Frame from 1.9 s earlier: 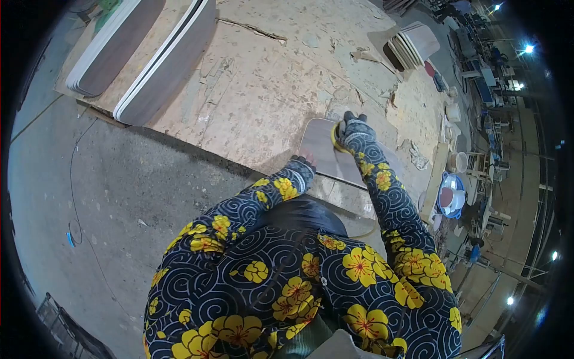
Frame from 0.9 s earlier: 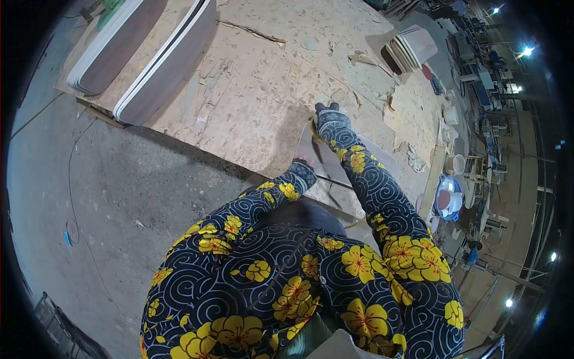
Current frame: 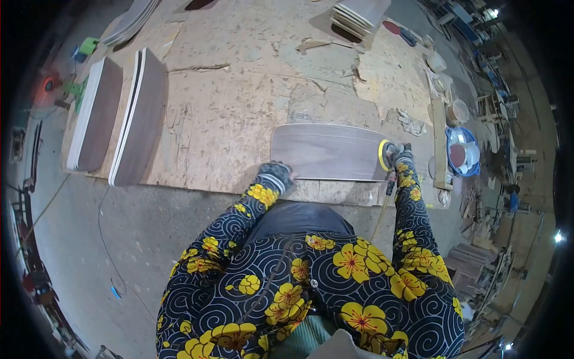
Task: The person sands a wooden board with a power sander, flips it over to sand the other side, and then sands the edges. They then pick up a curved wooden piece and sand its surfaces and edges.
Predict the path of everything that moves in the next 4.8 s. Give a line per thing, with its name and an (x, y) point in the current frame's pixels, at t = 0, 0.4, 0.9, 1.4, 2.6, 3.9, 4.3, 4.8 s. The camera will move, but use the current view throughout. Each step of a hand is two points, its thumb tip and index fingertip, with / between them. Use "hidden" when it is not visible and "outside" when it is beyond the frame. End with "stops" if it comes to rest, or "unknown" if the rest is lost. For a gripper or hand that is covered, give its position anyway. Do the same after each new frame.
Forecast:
curved wooden board: (330, 152) (342, 155) (362, 161) (340, 152) (343, 148) (338, 149) (325, 151) (332, 151)
power sander with yellow pad: (390, 155) (396, 176) (406, 203) (384, 176) (287, 143) (418, 132) (356, 135) (377, 139)
left hand: (296, 177)/(286, 164) (311, 135)/(295, 117) (314, 157)/(299, 139) (282, 147)/(274, 134) (284, 147)/(282, 130) (280, 146)/(273, 133) stops
right hand: (387, 153)/(400, 146) (396, 174)/(409, 172) (403, 206)/(417, 201) (378, 184)/(399, 167) (287, 138)/(285, 114) (414, 131)/(418, 129) (359, 135)/(358, 130) (375, 141)/(376, 128)

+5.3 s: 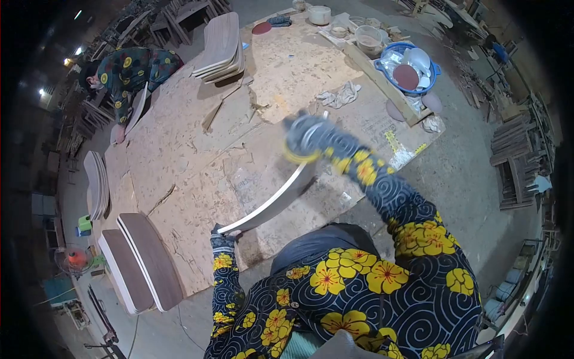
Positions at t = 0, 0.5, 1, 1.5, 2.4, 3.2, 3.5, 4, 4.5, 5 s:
curved wooden board: (287, 189) (268, 204) (280, 182) (265, 169) (240, 191) (238, 205) (238, 171) (238, 166) (241, 182) (228, 195)
power sander with yellow pad: (301, 144) (276, 178) (327, 104) (341, 148) (228, 241) (228, 193) (220, 210) (229, 199) (246, 136) (215, 239)
left hand: (239, 230)/(229, 228) (236, 228)/(224, 222) (237, 227)/(225, 220) (240, 229)/(243, 233) (251, 253)/(243, 248) (247, 252)/(242, 248) (249, 254)/(239, 249) (247, 254)/(241, 250) (250, 252)/(245, 249) (244, 254)/(237, 252)
right hand: (294, 142)/(292, 131) (264, 181)/(263, 173) (323, 108)/(330, 93) (341, 155)/(348, 132) (235, 245)/(224, 234) (230, 194)/(230, 185) (226, 213)/(223, 205) (232, 203)/(228, 194) (236, 134)/(241, 122) (221, 247)/(204, 230)

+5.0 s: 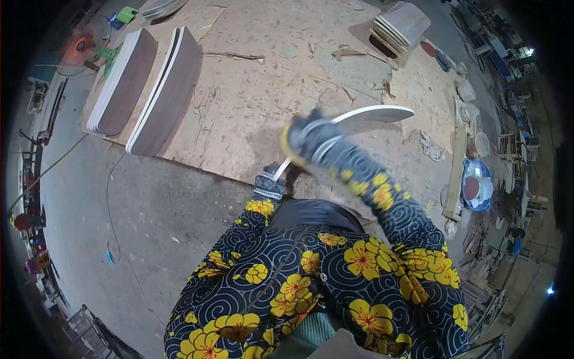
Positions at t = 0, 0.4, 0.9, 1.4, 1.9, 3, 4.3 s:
curved wooden board: (337, 121) (319, 127) (307, 158) (304, 159) (305, 157) (312, 157) (309, 160)
power sander with yellow pad: (299, 141) (379, 97) (368, 170) (345, 158) (375, 143) (374, 157) (370, 164)
left hand: (290, 176)/(285, 168) (284, 168)/(275, 155) (247, 149)/(244, 148) (243, 159)/(230, 151) (248, 160)/(238, 148) (251, 159)/(238, 144) (255, 163)/(244, 150)
right hand: (299, 154)/(295, 123) (381, 100)/(380, 92) (367, 176)/(379, 155) (343, 166)/(349, 151) (371, 140)/(375, 135) (369, 155)/(376, 147) (364, 166)/(377, 153)

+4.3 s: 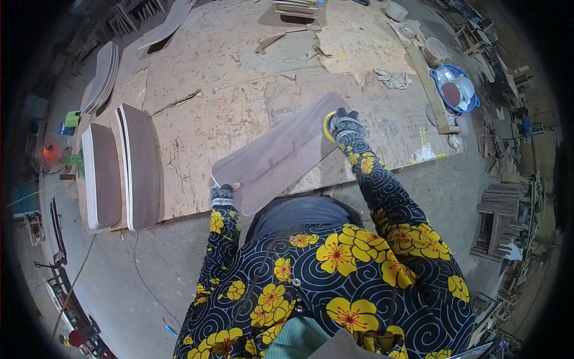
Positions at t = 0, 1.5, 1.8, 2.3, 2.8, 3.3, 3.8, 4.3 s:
power sander with yellow pad: (337, 127) (309, 136) (326, 110) (299, 125) (289, 128) (292, 123) (326, 113) (316, 127)
right hand: (332, 132)/(338, 114) (311, 138)/(314, 122) (319, 109)/(326, 96) (297, 120)/(301, 109) (284, 122)/(289, 109) (285, 121)/(291, 107) (323, 110)/(327, 100) (312, 127)/(319, 112)

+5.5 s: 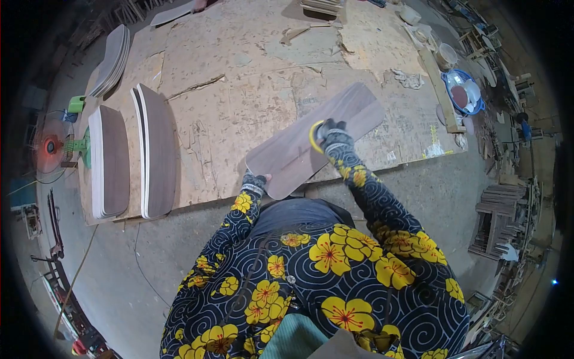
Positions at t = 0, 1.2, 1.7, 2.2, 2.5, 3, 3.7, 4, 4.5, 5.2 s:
curved wooden board: (308, 145) (312, 143) (314, 142) (314, 142) (313, 141) (307, 144) (312, 135) (313, 141) (307, 146) (321, 138)
power sander with yellow pad: (324, 136) (329, 126) (350, 123) (361, 122) (342, 137) (327, 149) (314, 157) (350, 116) (321, 130) (299, 144)
left hand: (269, 174)/(257, 163) (280, 184)/(271, 182) (278, 180)/(270, 179) (280, 182)/(270, 177) (277, 185)/(267, 177) (273, 185)/(262, 181) (275, 179)/(261, 182) (279, 177)/(266, 177) (281, 179)/(269, 179) (277, 180)/(271, 179)
right hand: (323, 140)/(328, 123) (331, 114)/(337, 116) (348, 119)/(356, 112) (360, 127)/(364, 111) (345, 145)/(350, 125) (329, 155)/(331, 137) (321, 163)/(323, 144) (346, 117)/(353, 105) (317, 134)/(322, 119) (302, 149)/(305, 126)

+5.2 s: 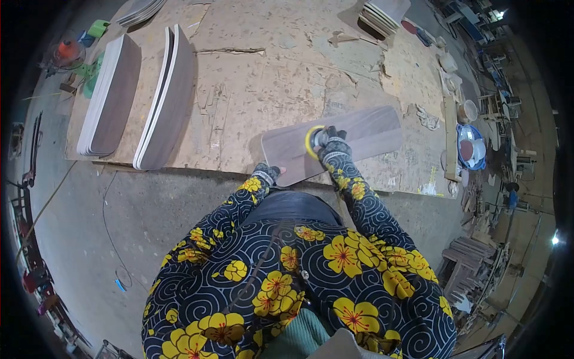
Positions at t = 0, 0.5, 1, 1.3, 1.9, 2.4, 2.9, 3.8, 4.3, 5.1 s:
curved wooden board: (341, 144) (341, 140) (340, 141) (337, 144) (328, 145) (328, 146) (330, 143) (331, 140) (324, 138) (323, 134)
power sander with yellow pad: (319, 142) (313, 129) (309, 136) (316, 129) (347, 123) (369, 115) (363, 124) (387, 122) (391, 133) (388, 140)
left hand: (286, 169)/(278, 167) (280, 160)/(272, 159) (280, 161)/(268, 160) (280, 162)/(272, 159) (282, 160)/(276, 155) (286, 160)/(275, 152) (283, 163)/(267, 151) (288, 158)/(264, 151) (274, 152)/(251, 146) (273, 151)/(250, 143)
right hand: (321, 148)/(330, 127) (312, 134)/(321, 115) (308, 140)/(319, 121) (311, 129)/(324, 114) (342, 119)/(355, 111) (368, 109)/(372, 104) (361, 121)/(366, 112) (386, 118)/(389, 111) (389, 128)/(393, 121) (389, 134)/(392, 129)

